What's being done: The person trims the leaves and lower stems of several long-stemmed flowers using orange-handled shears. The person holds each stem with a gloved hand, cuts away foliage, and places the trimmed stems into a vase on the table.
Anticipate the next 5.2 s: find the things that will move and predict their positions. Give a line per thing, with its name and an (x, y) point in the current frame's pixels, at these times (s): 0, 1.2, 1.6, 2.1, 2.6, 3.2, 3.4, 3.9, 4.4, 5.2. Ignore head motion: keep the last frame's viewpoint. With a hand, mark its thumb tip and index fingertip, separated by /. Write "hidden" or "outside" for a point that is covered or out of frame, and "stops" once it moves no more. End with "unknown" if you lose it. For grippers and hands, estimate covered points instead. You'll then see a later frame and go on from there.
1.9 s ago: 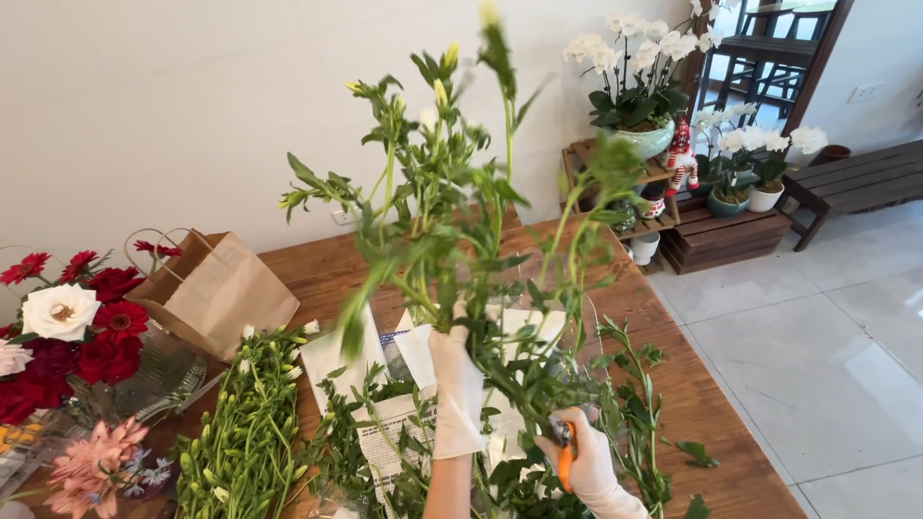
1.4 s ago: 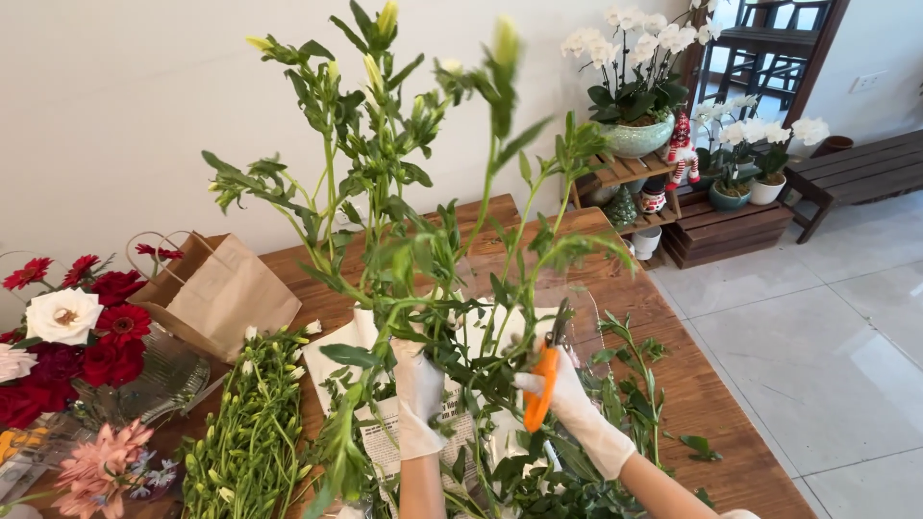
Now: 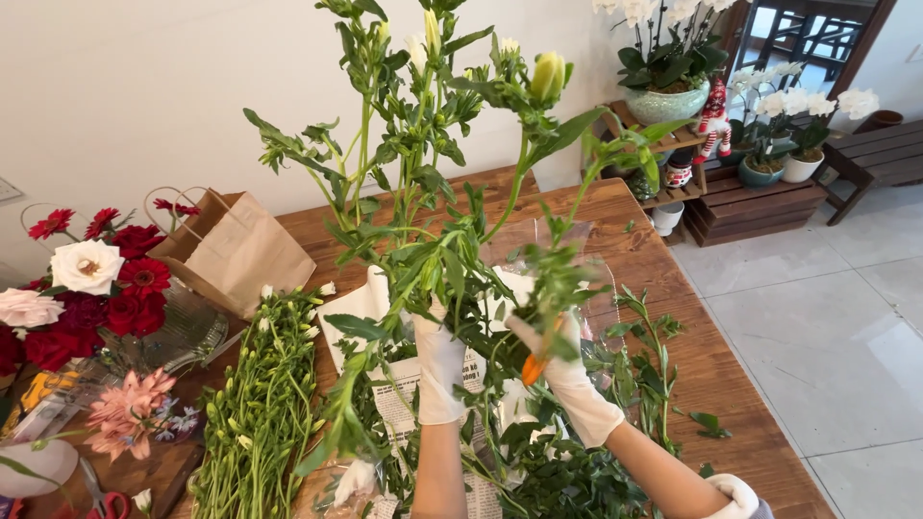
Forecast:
orange-handled shears: (542, 350) (580, 320) (605, 369) (548, 357) (534, 373) (529, 367) (572, 351) (635, 313) (671, 301) (626, 270)
large branched flower stem: (418, 259) (371, 274) (185, 255) (373, 212) (436, 224) (427, 225) (466, 205) (593, 181) (643, 203) (600, 213)
small leafy side shoot: (555, 281) (566, 272) (544, 297) (522, 310) stops
left hand: (430, 274)/(437, 270) (413, 303)/(408, 306) (198, 268)/(214, 288) (393, 251)/(384, 241) (443, 270)/(457, 283) (457, 263)/(450, 251) (472, 275)/(454, 227) (602, 286)/(600, 291) (654, 346)/(626, 303) (459, 367)/(475, 411)
right hand: (528, 381)/(559, 329) (553, 332)/(570, 320) (608, 377)/(603, 372) (507, 353)/(511, 334) (503, 363)/(525, 365) (498, 361)/(516, 350) (545, 330)/(560, 318) (595, 304)/(606, 305) (627, 287)/(648, 290) (587, 265)/(608, 261)

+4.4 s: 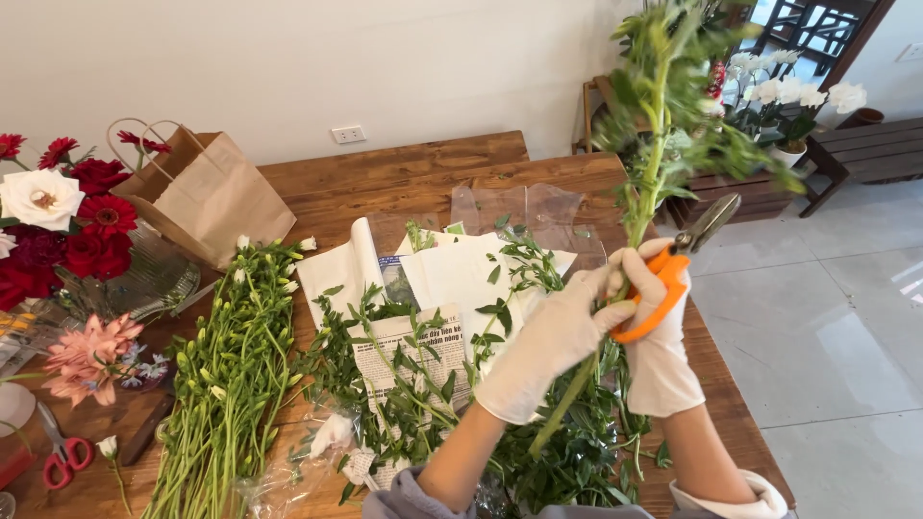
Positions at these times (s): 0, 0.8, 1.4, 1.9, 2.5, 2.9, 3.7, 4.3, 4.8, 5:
orange-handled shears: (666, 268) (624, 236) (591, 255) (550, 328) (554, 456) (541, 430) (595, 346) (632, 332) (635, 337) (609, 353)
large branched flower stem: (652, 166) (604, 177) (555, 181) (487, 209) (402, 192) (403, 174) (559, 208) (589, 190) (544, 200) (512, 224)
leafy sprig with white blossom: hidden hidden hidden hidden hidden hidden (419, 148) (441, 150) (442, 175) hidden
left hand: (655, 307)/(625, 267) (453, 322)/(466, 365) (551, 303)/(542, 320) (544, 251)/(531, 237) (426, 215)/(428, 186) (443, 219)/(442, 188) (595, 286)/(579, 274) (598, 302)/(592, 305) (541, 276)/(537, 278) (564, 297)/(531, 301)
right hand: (625, 252)/(644, 256) (586, 229)/(607, 226) (545, 246)/(570, 242) (511, 319)/(526, 302) (566, 440)/(524, 471) (553, 408)/(513, 449) (544, 337)/(561, 311) (595, 336)/(589, 342) (601, 339)/(605, 322) (577, 346)/(580, 325)

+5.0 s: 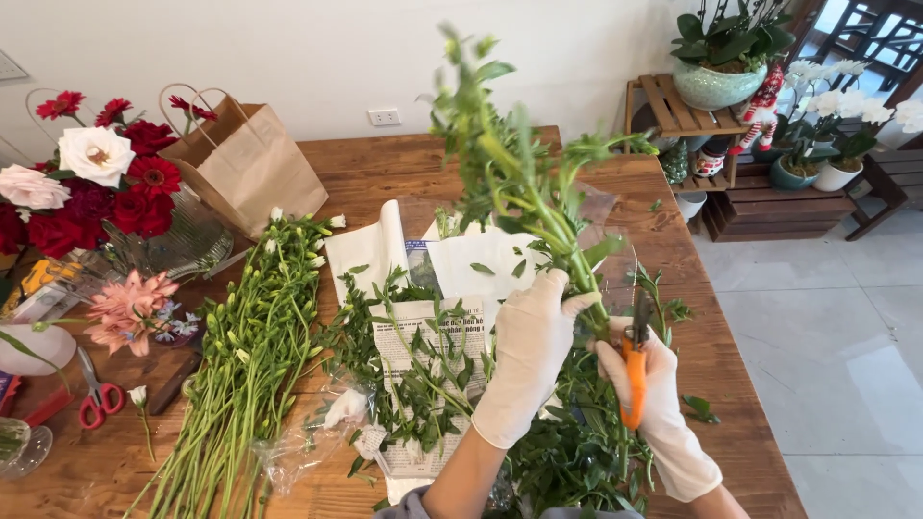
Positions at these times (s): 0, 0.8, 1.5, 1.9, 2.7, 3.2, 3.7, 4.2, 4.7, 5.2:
orange-handled shears: (635, 356) (624, 385) (623, 384) (618, 379) (591, 392) (600, 405) (640, 406) (682, 393) (686, 390) (689, 380)
large branched flower stem: (548, 216) (559, 250) (535, 244) (547, 239) (538, 240) (533, 253) (563, 277) (588, 267) (596, 263) (576, 270)
leafy sprig with white blossom: hidden hidden hidden hidden (628, 210) (605, 216) (539, 239) (455, 269) (367, 300) (350, 285)
left hand: (595, 294)/(561, 295) (579, 309)/(575, 304) (529, 256)/(530, 274) (501, 259)/(511, 255) (468, 239)/(468, 234) (467, 270)/(468, 273) (464, 231)/(457, 201) (484, 206)/(490, 204) (510, 215)/(514, 202) (508, 223)/(493, 242)
right hand: (601, 346)/(607, 325) (601, 363)/(611, 345) (591, 375)/(595, 352) (586, 365)/(594, 344) (559, 397)/(555, 387) (572, 391)/(572, 385) (603, 413)/(603, 415) (659, 403)/(638, 404) (666, 398)/(672, 428) (662, 385)/(650, 345)

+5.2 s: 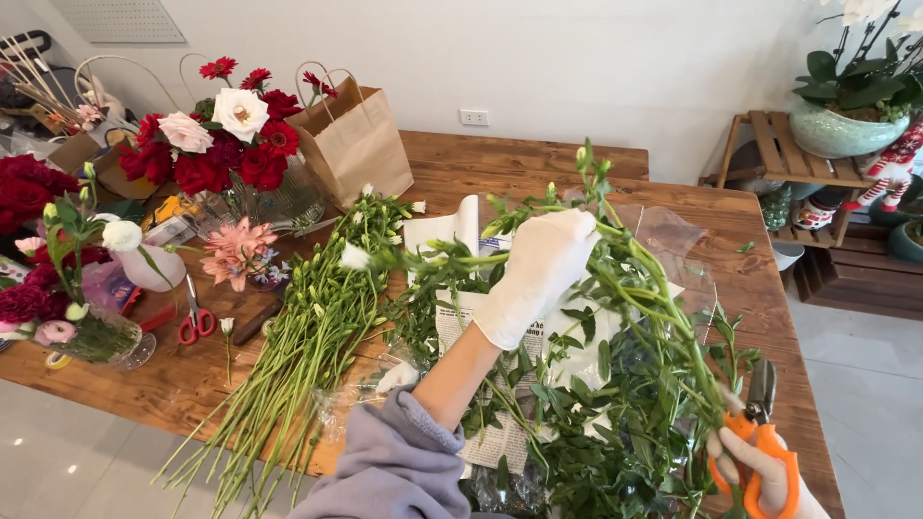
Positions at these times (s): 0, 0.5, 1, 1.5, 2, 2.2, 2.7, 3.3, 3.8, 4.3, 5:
orange-handled shears: (756, 432) (713, 443) (703, 445) (567, 364) (571, 355) (562, 337) (585, 359) (460, 444) (458, 423) (403, 387) (439, 353)
large branched flower stem: (649, 296) (649, 307) (624, 354) (619, 367) stops
leafy sprig with white blossom: (430, 264) (433, 300) (443, 358) (447, 357) (452, 353) (455, 358) (458, 314) (322, 365) (202, 372) (282, 344) (339, 334)
left hand: (596, 232)/(577, 248) (540, 264)/(549, 282) (523, 332)/(521, 315) (516, 332)/(516, 323) (500, 338)/(498, 330) (542, 363)/(542, 353) (487, 361)/(470, 349) (350, 399)/(346, 408) (240, 373)/(260, 368) (313, 341)/(340, 349) (358, 361)/(361, 346)
right hand: (723, 431)/(717, 387) (693, 425)/(699, 425) (691, 433)/(698, 419) (545, 348)/(547, 384) (552, 347)/(553, 373) (540, 339)/(539, 340) (545, 374)/(564, 358) (427, 436)/(446, 430) (429, 404)/(449, 406) (360, 386)/(387, 375) (388, 357)/(418, 334)

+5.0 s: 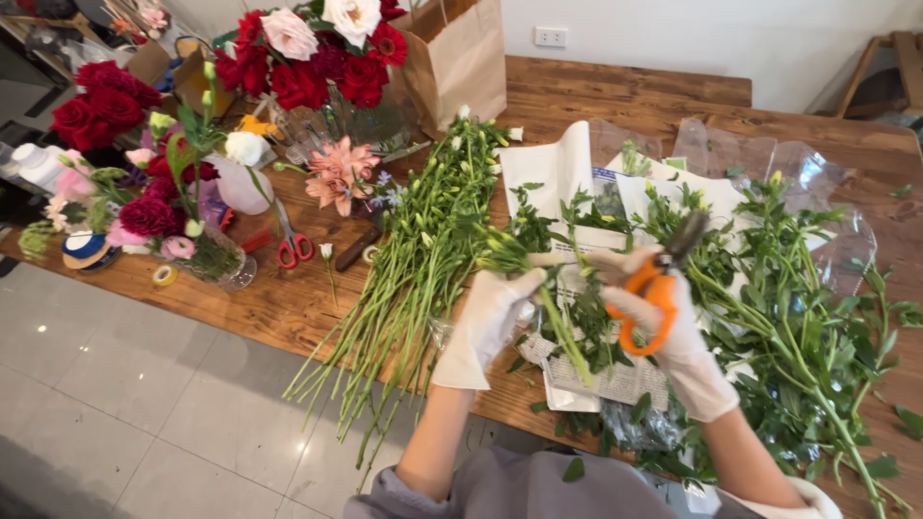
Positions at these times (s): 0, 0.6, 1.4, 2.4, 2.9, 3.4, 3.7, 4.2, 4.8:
orange-handled shears: (653, 281) (689, 280) (629, 283) (606, 256) (610, 245) (607, 253) (605, 257) (604, 249) (609, 244)
leafy sprig with white blossom: (516, 257) (518, 256) (597, 206) (572, 190) (555, 189) (555, 197) (555, 202) (555, 205) (558, 197)
left hand: (543, 286)/(537, 271) (566, 263)/(549, 252) (536, 241)/(531, 226) (484, 177)/(489, 170) (528, 217)/(532, 189) (543, 215)/(538, 200) (544, 218)/(546, 216) (513, 188)/(520, 188) (537, 227)/(527, 205)
right hand: (588, 283)/(620, 259) (643, 272)/(659, 266) (578, 271)/(606, 254) (553, 265)/(585, 252) (565, 249)/(589, 238) (569, 257)/(587, 245) (573, 262)/(584, 249) (563, 258)/(575, 243) (562, 247)/(586, 238)

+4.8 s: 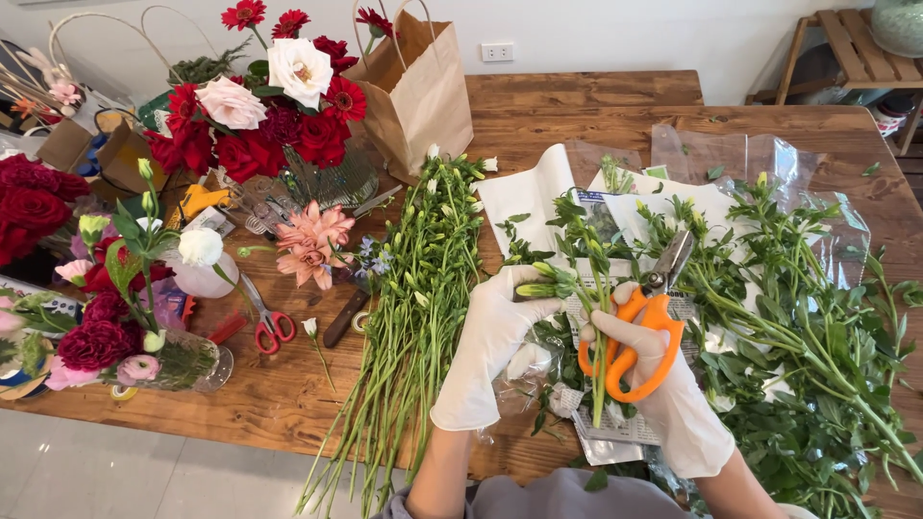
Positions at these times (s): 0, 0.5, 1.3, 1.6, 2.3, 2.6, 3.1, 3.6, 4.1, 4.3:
orange-handled shears: (645, 304) (641, 306) (647, 312) (653, 311) (734, 280) (761, 273) (692, 310) (678, 315) (662, 318) (669, 313)
leafy sprig with white blossom: (580, 259) (575, 255) (579, 259) (593, 247) (702, 217) (750, 196) (674, 202) (630, 232) (634, 241) (645, 242)
left hand: (566, 302)/(547, 274) (546, 281)/(547, 274) (471, 267)/(470, 234) (563, 307)/(569, 263) (613, 358)/(610, 371) (588, 361)/(591, 367) (611, 269)/(596, 234) (609, 271)/(610, 239) (610, 274)/(601, 264) (619, 275)/(611, 267)
right hand: (593, 313)/(616, 299) (587, 321)/(613, 305) (587, 333)/(608, 311) (590, 328)/(613, 309) (675, 268)/(697, 265) (709, 242)/(724, 244) (644, 280)/(669, 279) (624, 304)/(649, 296) (611, 303)/(632, 294) (614, 300)/(638, 298)

